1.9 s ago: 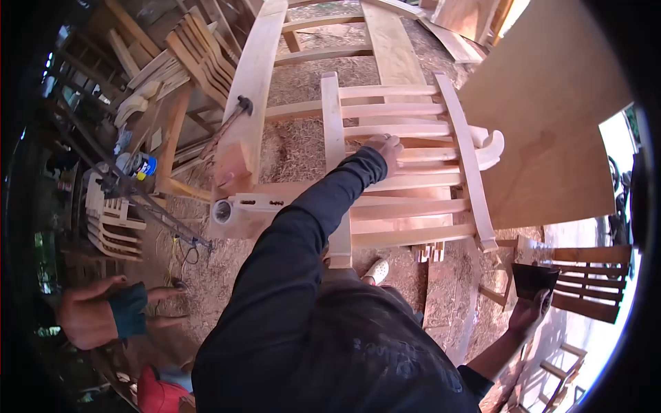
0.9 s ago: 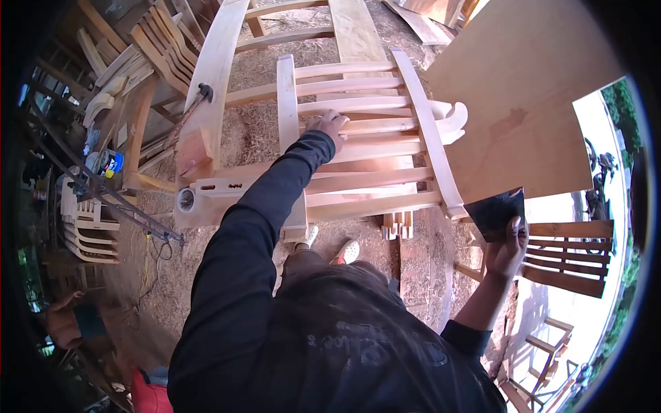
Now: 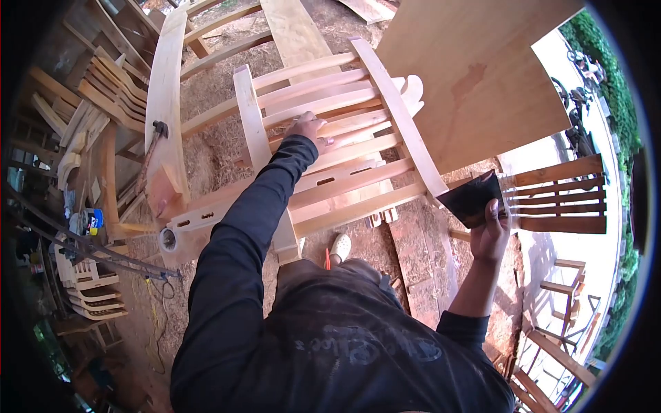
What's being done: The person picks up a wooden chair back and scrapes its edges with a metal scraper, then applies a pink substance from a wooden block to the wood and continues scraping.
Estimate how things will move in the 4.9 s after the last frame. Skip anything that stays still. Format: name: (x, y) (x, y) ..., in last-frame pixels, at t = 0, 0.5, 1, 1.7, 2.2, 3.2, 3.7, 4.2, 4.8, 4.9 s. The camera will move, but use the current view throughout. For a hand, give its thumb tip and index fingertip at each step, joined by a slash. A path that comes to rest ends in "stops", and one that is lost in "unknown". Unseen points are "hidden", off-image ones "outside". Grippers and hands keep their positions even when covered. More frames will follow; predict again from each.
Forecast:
slatted wooden chair back: (330, 137) (335, 132) (320, 115) (320, 115) (320, 115) (320, 115) (320, 115) (334, 138) stops
flat metal scraper: (473, 199) (477, 197) (409, 181) (149, 220) (152, 208) (132, 184) (325, 237) (289, 260) (279, 254) (277, 255)
left hand: (330, 140)/(322, 123) (323, 142)/(318, 122) (222, 196)/(215, 188) (153, 244)/(139, 232) (159, 238)/(150, 218) (152, 235)/(138, 220) (189, 266)/(185, 260) (260, 206)/(289, 200) (266, 202)/(287, 199) (268, 202)/(287, 198)
right hand: (494, 202)/(487, 187) (500, 201)/(488, 190) (426, 178)/(423, 155) (154, 215)/(148, 219) (159, 206)/(153, 210) (134, 182)/(130, 181) (340, 246)/(330, 221) (308, 256)/(288, 254) (296, 250)/(282, 250) (296, 251)/(282, 252)

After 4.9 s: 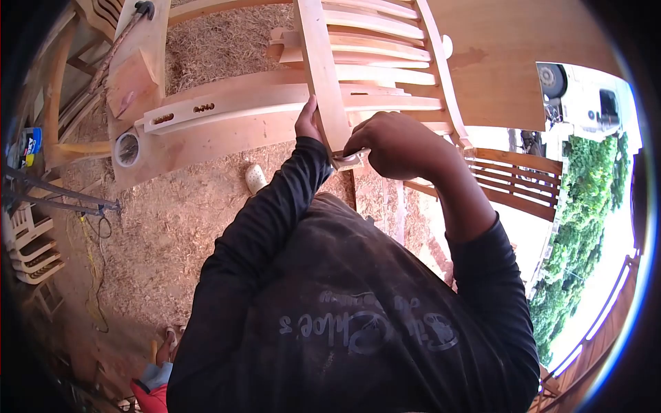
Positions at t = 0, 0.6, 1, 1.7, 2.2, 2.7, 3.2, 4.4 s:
slatted wooden chair back: (377, 60) (378, 60) (377, 61) (379, 61) (374, 59) (374, 48) stops
flat metal scraper: (349, 156) (362, 150) (365, 160) (370, 187) (392, 187) (345, 181) (336, 162) (384, 159)
left hand: (308, 97)/(331, 98) (308, 98)/(332, 101) (309, 97)/(329, 100) (309, 99)/(328, 97) (347, 126)/(349, 134) (346, 132)/(344, 140) (344, 142)/(342, 146) (341, 139)/(340, 142)
right hand: (385, 152)/(353, 154) (394, 147)/(364, 145) (396, 155)/(365, 156) (397, 175)/(369, 183) (403, 172)/(395, 163) (357, 175)/(360, 178) (352, 153)/(356, 161) (402, 149)/(408, 158)

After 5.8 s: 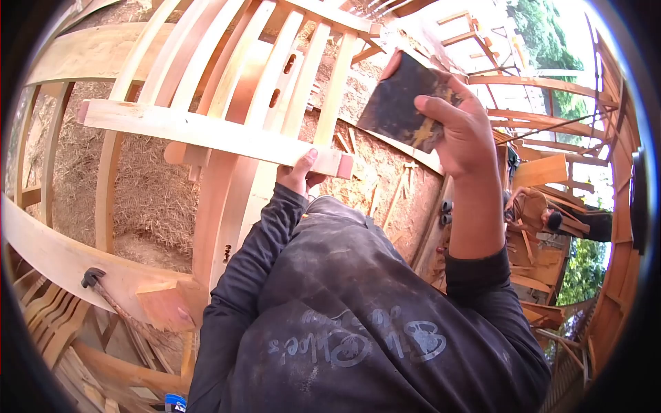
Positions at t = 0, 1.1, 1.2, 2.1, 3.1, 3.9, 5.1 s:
slatted wooden chair back: (240, 64) (278, 48) (278, 48) (281, 48) (256, 58) (254, 49) (284, 24)
flat metal scraper: (406, 102) (390, 13) (386, 15) (394, 18) (388, 27) outside (399, 43)
left hand: (312, 152)/(310, 148) (355, 56)/(333, 52) (352, 46)/(339, 41) (342, 45)/(335, 43) (354, 46)/(342, 42) (350, 50)/(336, 47) (355, 57)/(337, 42)
right hand: (422, 100)/(421, 73) (400, 5)/(389, 9) (397, 6)/(385, 11) (405, 6)/(390, 20) (388, 10)/(384, 13) outside (403, 43)/(393, 38)

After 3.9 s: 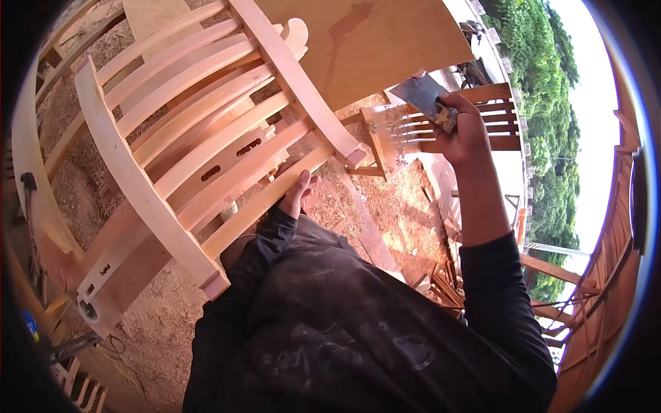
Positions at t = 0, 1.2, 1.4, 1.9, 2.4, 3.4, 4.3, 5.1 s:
slatted wooden chair back: (201, 119) (252, 105) (251, 105) (245, 104) (243, 103) (246, 106) (239, 115) (207, 146)
flat metal scraper: (426, 99) (370, 188) (369, 186) (375, 185) (412, 190) (384, 166) (367, 198) (261, 310)
left hand: (305, 171)/(300, 158) (312, 180)/(305, 153) (311, 180)/(305, 152) (302, 181)/(302, 151) (299, 179)/(298, 151) (304, 179)/(305, 153) (297, 187)/(290, 150) (173, 237)/(171, 234)
right hand: (444, 96)/(440, 94) (375, 190)/(369, 178) (378, 187)/(369, 172) (385, 185)/(374, 170) (414, 195)/(413, 177) (378, 186)/(375, 175) (369, 209)/(366, 193) (272, 307)/(261, 294)

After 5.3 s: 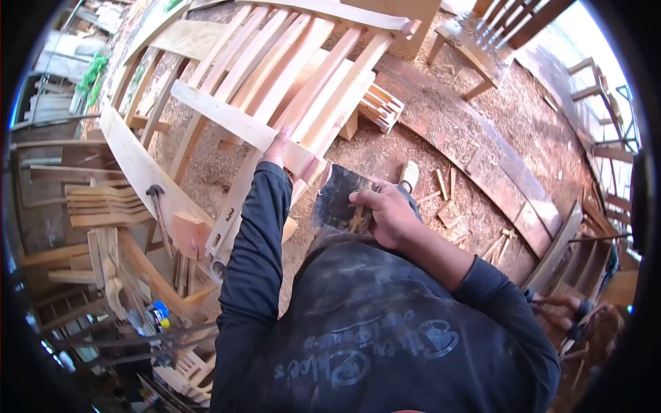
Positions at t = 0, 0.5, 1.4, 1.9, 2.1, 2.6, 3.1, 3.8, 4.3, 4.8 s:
slatted wooden chair back: (289, 74) (282, 66) (282, 68) (280, 67) (277, 69) (276, 68) (279, 70) (279, 66) (269, 53) (269, 53)
flat metal scraper: (344, 200) (329, 205) (319, 205) (365, 183) (350, 174) (346, 164) (354, 167) (321, 38) (279, 86) (222, 285)
left hand: (283, 125)/(289, 133) (289, 129)/(301, 138) (291, 128)/(290, 136) (288, 128)/(294, 135) (290, 130)/(297, 137) (289, 130)/(296, 140) (289, 129)/(300, 140) (290, 140)/(292, 145) (272, 191)/(271, 190) (300, 281)/(300, 281)
right hand: (353, 197)/(344, 185) (336, 204)/(332, 191) (325, 202)/(320, 193) (374, 207)/(355, 194) (357, 201)/(337, 192) (351, 192)/(329, 180) (363, 197)/(342, 182) (344, 45)/(326, 29) (287, 83)/(283, 82) (222, 284)/(220, 274)

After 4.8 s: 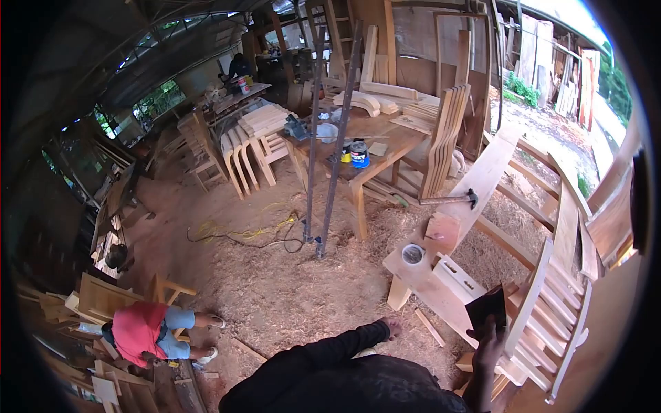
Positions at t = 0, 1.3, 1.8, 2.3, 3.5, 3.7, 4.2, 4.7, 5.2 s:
flat metal scraper: (486, 311) (374, 277) (413, 236) (424, 198) (445, 192) (447, 190) (454, 199) (437, 207) (461, 207)
left hand: (403, 331)/(401, 330) (359, 291)/(361, 293) (372, 275)/(372, 279) (362, 236)/(362, 237) (329, 105)/(308, 88) (328, 73)/(306, 54) (338, 79)/(324, 66) (332, 96)/(321, 77) (325, 114)/(319, 96)
right hand: (494, 315)/(491, 310) (378, 294)/(380, 294) (414, 244)/(411, 245) (426, 208)/(423, 208) (445, 201)/(444, 200) (448, 199)/(446, 198) (448, 215)/(448, 211) (432, 215)/(431, 215) (472, 205)/(469, 210)

